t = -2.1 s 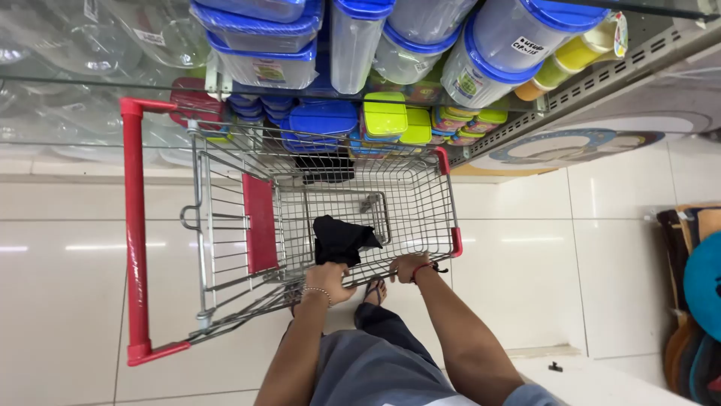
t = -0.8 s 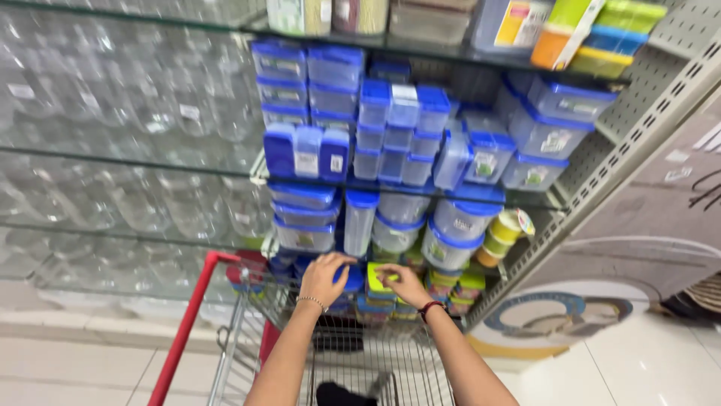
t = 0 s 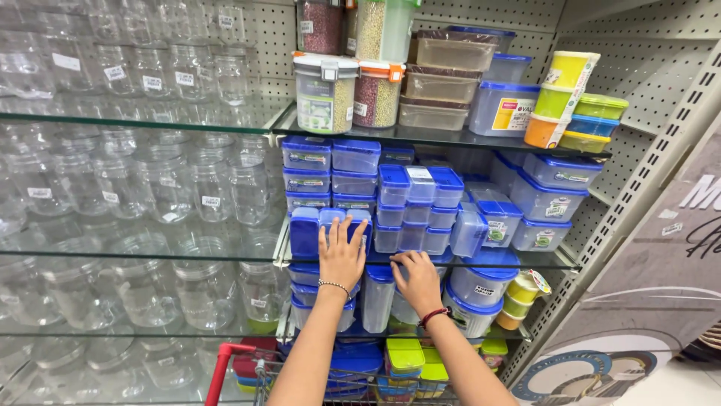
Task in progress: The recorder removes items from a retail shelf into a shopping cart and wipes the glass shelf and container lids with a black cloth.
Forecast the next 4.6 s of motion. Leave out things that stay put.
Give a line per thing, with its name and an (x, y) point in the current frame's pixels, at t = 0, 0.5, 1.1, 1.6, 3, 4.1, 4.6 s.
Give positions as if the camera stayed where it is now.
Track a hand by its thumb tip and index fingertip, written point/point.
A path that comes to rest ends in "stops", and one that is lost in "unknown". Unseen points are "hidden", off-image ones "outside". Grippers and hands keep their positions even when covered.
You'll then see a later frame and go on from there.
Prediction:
round container with grey clips: (324, 95) (324, 95) (324, 95) (325, 96) outside outside outside
left hand: (363, 247)/(364, 219) (353, 240)/(364, 216) (333, 94)/(264, 45) (336, 111)/(303, 95) outside outside outside
right hand: (393, 264)/(392, 259) (391, 262)/(393, 258) (371, 106)/(365, 92) (357, 118)/(354, 104) outside outside (323, 402)/(319, 399)

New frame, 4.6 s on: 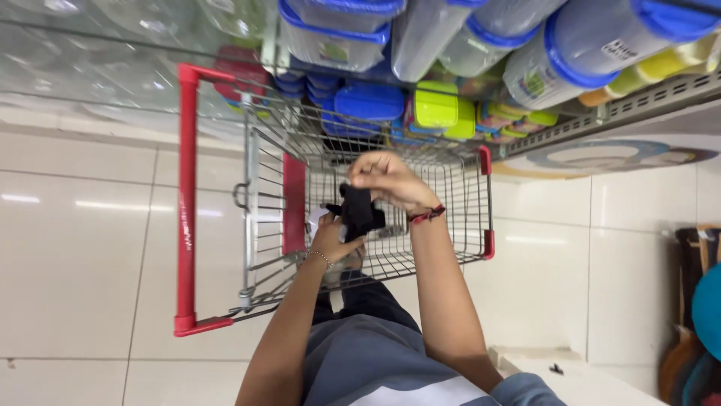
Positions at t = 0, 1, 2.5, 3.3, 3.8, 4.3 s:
black cloth: (359, 212) (246, 184) hidden hidden hidden hidden
left hand: (361, 244)/(348, 216) (187, 170)/(162, 160) unknown
right hand: (355, 181)/(351, 176) (296, 170)/(312, 163) unknown

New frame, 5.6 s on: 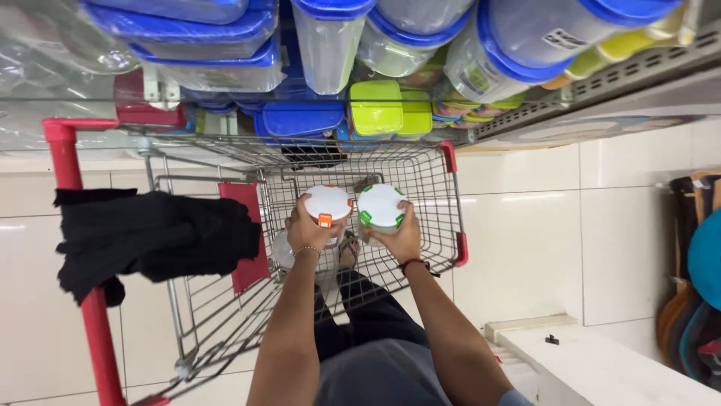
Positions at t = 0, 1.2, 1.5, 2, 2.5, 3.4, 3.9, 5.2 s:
round container with orange clips: (327, 210) (326, 315) stops
round container with green clips: (381, 210) (367, 241) stops
round container with orange clips: hidden hidden hidden hidden hidden (128, 171) (295, 224) hidden
left hand: (343, 227)/(309, 196) (328, 129)/(334, 109) unknown
right hand: (366, 231)/(398, 205) (402, 93)/(399, 106) unknown

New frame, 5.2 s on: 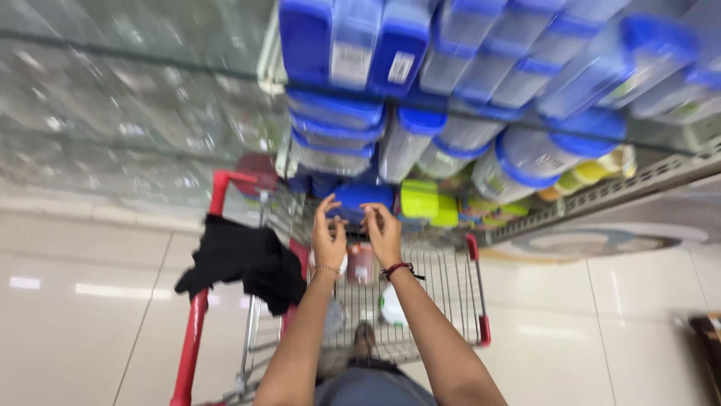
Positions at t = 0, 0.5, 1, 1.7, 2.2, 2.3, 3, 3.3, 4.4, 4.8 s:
round container with orange clips and green label: outside outside outside outside outside hidden hidden hidden (442, 107) (365, 240)
round container with grey clips and green label: outside outside outside outside outside outside outside outside (381, 227) (369, 280)
left hand: (339, 217)/(332, 195) outside outside outside outside outside outside outside (430, 169)/(402, 124) (374, 282)/(346, 249)
right hand: (366, 209)/(361, 205) outside outside outside outside outside outside outside (467, 170)/(454, 129) (360, 281)/(392, 236)

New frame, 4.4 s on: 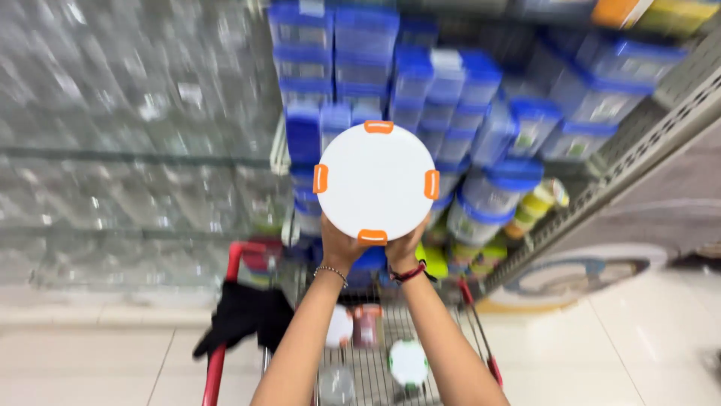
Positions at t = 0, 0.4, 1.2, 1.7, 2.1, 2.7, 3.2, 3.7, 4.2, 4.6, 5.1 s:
round container with orange clips and green label: (376, 183) (350, 295) (334, 353) (352, 348) stops
round container with grey clips and green label: (358, 270) (357, 332) (354, 398) (374, 393) stops
round container with orange clips: outside outside outside outside outside outside outside outside outside outside (392, 61)
left hand: (386, 225)/(363, 196) (364, 336)/(336, 309) (338, 382)/(319, 376) (340, 279)/(340, 264) (372, 85)/(381, 58) outside outside outside outside outside (362, 34)/outside
right hand: (414, 224)/(404, 196) (349, 333)/(375, 291) (355, 376)/(360, 359) (367, 266)/(361, 276) (431, 68)/(413, 79) outside outside outside outside outside outside

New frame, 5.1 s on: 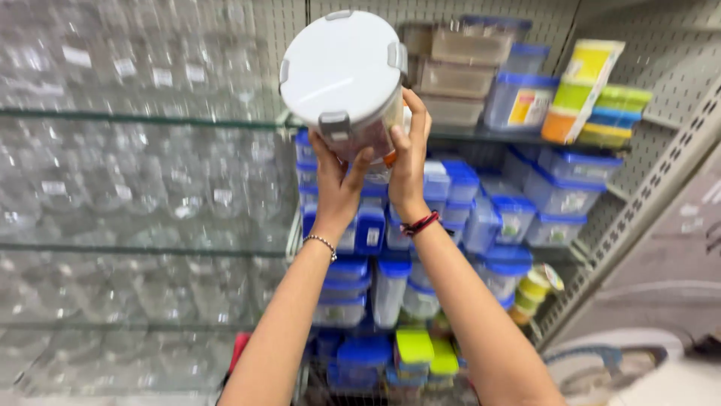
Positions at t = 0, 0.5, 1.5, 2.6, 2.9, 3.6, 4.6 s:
round container with grey clips and red bean print: (345, 85) (344, 340) outside hidden hidden hidden (362, 397)
round container with orange clips: (381, 161) (386, 334) outside (421, 388) stops
stack of three brown-rimmed rectangular boxes: (460, 77) (460, 77) (460, 77) (460, 77) (465, 59) (467, 56) (476, 312)
left hand: (369, 150)/(316, 117) (376, 383)/(364, 367) outside (438, 82)/(426, 60) (427, 58)/(402, 60) (443, 50)/(417, 54) (446, 337)/(417, 305)
right hand: (399, 126)/(401, 92) (373, 365)/(389, 322) outside (488, 104)/(505, 81) (487, 87)/(498, 70) (501, 70)/(508, 65) (535, 342)/(517, 320)

